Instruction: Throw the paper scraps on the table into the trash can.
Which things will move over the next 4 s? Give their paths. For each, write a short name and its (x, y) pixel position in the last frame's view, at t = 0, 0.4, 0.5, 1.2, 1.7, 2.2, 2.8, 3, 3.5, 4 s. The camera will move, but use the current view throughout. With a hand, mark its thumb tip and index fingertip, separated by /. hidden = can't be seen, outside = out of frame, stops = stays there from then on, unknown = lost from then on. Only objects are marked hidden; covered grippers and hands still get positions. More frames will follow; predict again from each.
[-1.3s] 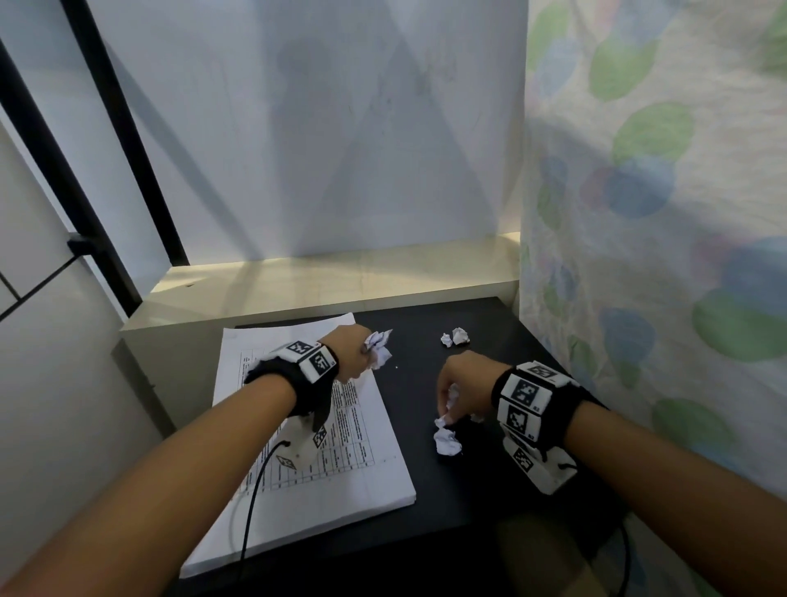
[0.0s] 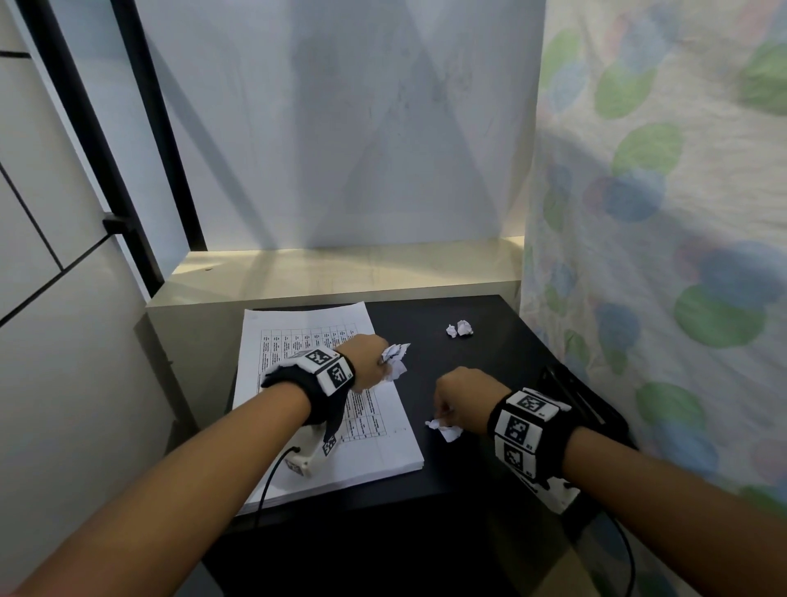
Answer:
crumpled white paper scrap: (393, 361) (389, 362) (387, 363) (382, 361) (384, 368) (375, 371) (318, 370) (242, 397) (72, 495) (147, 549)
crumpled white paper scrap: (446, 430) (447, 429) (445, 427) (434, 423) (430, 424) (421, 422) (426, 379) (336, 404) (92, 583) hidden
left hand: (383, 364)/(374, 373) (374, 368)/(365, 374) (368, 373)/(362, 374) (369, 367)/(354, 374) (368, 380)/(358, 389) (357, 379)/(351, 387) (309, 384)/(297, 403) (237, 410)/(217, 429) (65, 514)/(51, 540) (127, 577)/(128, 571)
right hand: (441, 420)/(439, 416) (440, 418)/(439, 416) (442, 417)/(441, 414) (431, 413)/(433, 410) (437, 416)/(436, 407) (420, 422)/(432, 414) (430, 382)/(435, 384) (333, 403)/(338, 405) (95, 580)/(115, 564) (161, 573)/(176, 575)

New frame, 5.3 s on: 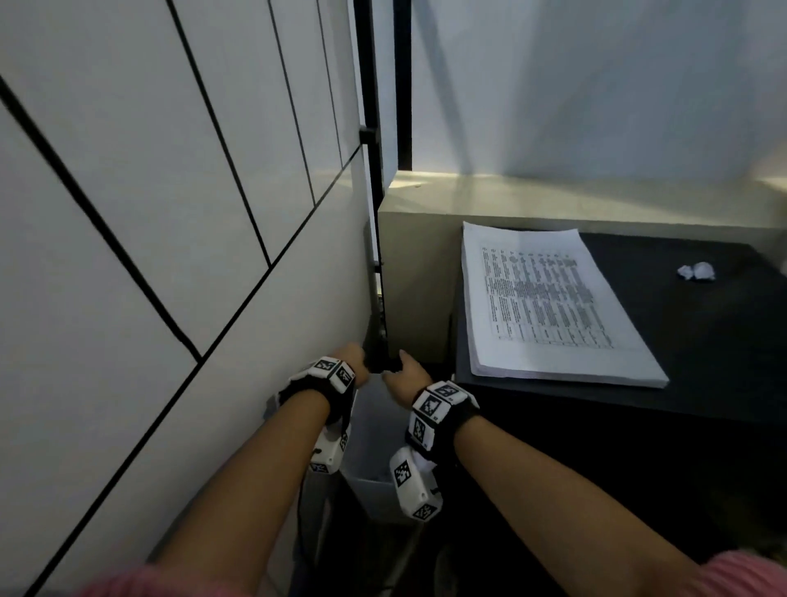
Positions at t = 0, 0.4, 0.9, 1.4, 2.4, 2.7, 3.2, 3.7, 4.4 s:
small crumpled white paper scrap: (697, 271) (697, 271) (697, 271) (693, 269) (728, 347) (719, 366) (720, 357) (569, 345) hidden
left hand: (366, 367)/(361, 360) (453, 270)/(455, 264) (646, 281)/(637, 273) (633, 281)/(617, 278) (634, 278)/(626, 291) (628, 279)/(633, 281) (633, 290)/(635, 294) (478, 312)/(495, 314) (359, 408)/(357, 409)
right hand: (381, 373)/(395, 353) (476, 315)/(466, 272) (771, 281)/(742, 271) (697, 263)/(685, 250) (726, 352)/(718, 347) (716, 367)/(703, 357) (728, 359)/(714, 362) (564, 339)/(571, 353) (384, 410)/(381, 409)

